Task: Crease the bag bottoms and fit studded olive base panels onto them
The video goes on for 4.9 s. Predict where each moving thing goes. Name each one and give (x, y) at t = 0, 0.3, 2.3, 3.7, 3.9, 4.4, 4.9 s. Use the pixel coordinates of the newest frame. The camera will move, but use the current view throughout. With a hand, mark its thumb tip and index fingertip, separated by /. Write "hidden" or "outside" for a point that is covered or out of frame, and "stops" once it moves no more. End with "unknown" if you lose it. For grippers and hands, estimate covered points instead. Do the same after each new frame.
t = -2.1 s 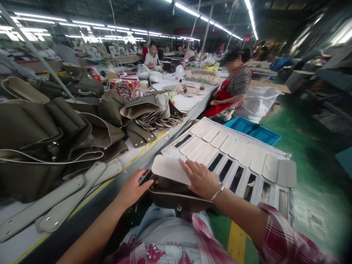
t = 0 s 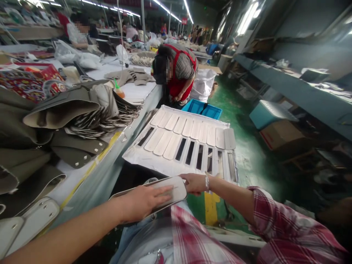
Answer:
left hand: (152, 206)/(172, 197) (161, 205)/(172, 198) (105, 197)/(102, 184) (104, 208)/(104, 219) (105, 209)/(104, 220) (100, 199)/(106, 224) (110, 207)/(105, 221)

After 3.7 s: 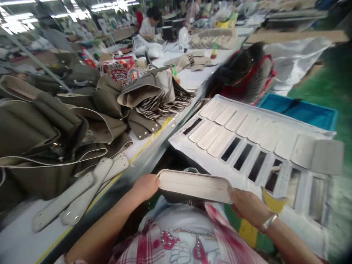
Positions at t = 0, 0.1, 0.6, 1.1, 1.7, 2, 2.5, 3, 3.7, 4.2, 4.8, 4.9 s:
cream-faced oblong base panel: (194, 186) (193, 186) (194, 187) (194, 188) (195, 188) (195, 188) (194, 188) (193, 187) (188, 189) stops
left hand: (156, 178)/(153, 186) (156, 179)/(153, 187) (155, 170)/(155, 191) (160, 180)/(155, 188) (160, 182)/(154, 190) (159, 182)/(154, 192) (159, 175)/(154, 191) (164, 180)/(153, 188) (225, 220)/(227, 204) (224, 220)/(228, 201) (227, 217)/(226, 203) (227, 216)/(225, 202)
right hand: (236, 200)/(226, 194) (239, 203)/(226, 194) (229, 190)/(230, 203) unknown

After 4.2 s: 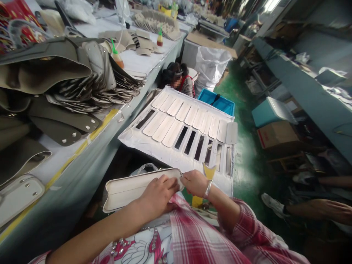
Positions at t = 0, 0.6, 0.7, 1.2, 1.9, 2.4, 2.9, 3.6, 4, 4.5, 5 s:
cream-faced oblong base panel: (142, 188) (142, 189) (142, 190) (145, 188) (146, 187) (149, 188) (154, 196) (147, 192) (147, 192) (145, 191) (147, 189)
olive bag body: (140, 204) (140, 202) (140, 202) (147, 202) (144, 203) (152, 170) (156, 208) (153, 175) (146, 177) (142, 181) (138, 177)
left hand: (178, 208)/(180, 189) (180, 205)/(179, 191) (180, 204)/(179, 190) (133, 178)/(137, 168) (108, 190)/(99, 196) (143, 178)/(150, 168) (158, 183)/(167, 176) (143, 179)/(153, 176) (129, 183)/(145, 175) (105, 191)/(123, 180) (117, 195)/(122, 182)
right hand: (181, 179)/(189, 189) (184, 177)/(185, 183) (181, 177)/(185, 183) (178, 177)/(183, 186) (172, 180)/(183, 184) (179, 173)/(177, 170) (178, 178)/(175, 180) (167, 174)/(161, 173) (149, 176)/(142, 177) (121, 181)/(117, 184) (145, 175)/(140, 176)

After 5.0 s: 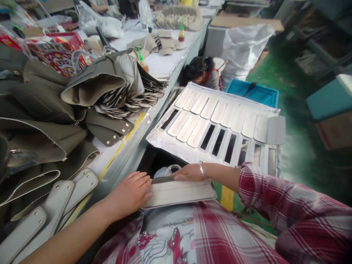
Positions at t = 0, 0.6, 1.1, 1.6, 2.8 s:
olive bag body: (168, 180) (175, 187) (177, 185) (176, 183) (173, 182)
left hand: (151, 195)/(153, 183) (197, 212)/(196, 210) (197, 203)/(196, 207) (195, 200)/(194, 203) (170, 209)/(170, 208)
right hand: (175, 178)/(169, 179) (213, 208)/(212, 210) (211, 202)/(211, 206) (209, 205)/(213, 217) (192, 195)/(187, 208)

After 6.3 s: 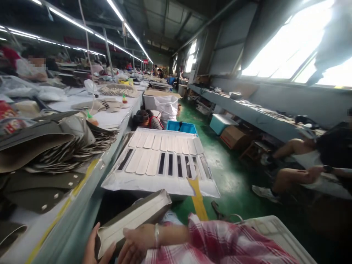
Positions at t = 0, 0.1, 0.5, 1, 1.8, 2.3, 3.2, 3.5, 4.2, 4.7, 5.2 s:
cream-faced oblong base panel: (134, 220) (132, 222) (138, 217) (139, 216) (137, 210) (140, 210) (135, 215) (137, 211) (137, 213) (138, 212) (142, 212)
olive bag body: (131, 210) (134, 237) (141, 230) (144, 225) (132, 205) (133, 205) (132, 209) (133, 206) (132, 208) (133, 206) (145, 223)
yellow plastic scraper: (195, 186) (195, 186) (195, 180) (194, 174) (171, 195) (169, 193) (168, 186) (170, 188) (167, 186) (169, 196) (184, 186)
right hand: (123, 228)/(128, 253) (151, 209)/(151, 228) unknown

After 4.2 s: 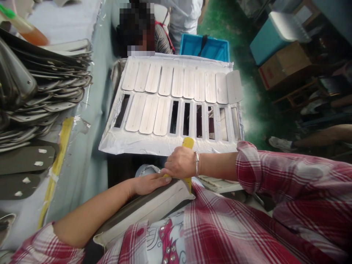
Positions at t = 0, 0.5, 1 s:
cream-faced oblong base panel: (146, 211) (147, 214) (152, 222)
olive bag body: (139, 203) (138, 204) (158, 239)
yellow plastic scraper: (186, 161) (190, 176) (218, 164)
left hand: (170, 178)/(174, 181) (174, 180)/(178, 178) (186, 184)/(190, 177)
right hand: (162, 171)/(172, 169) (165, 172)/(174, 173) (211, 152)/(215, 168)

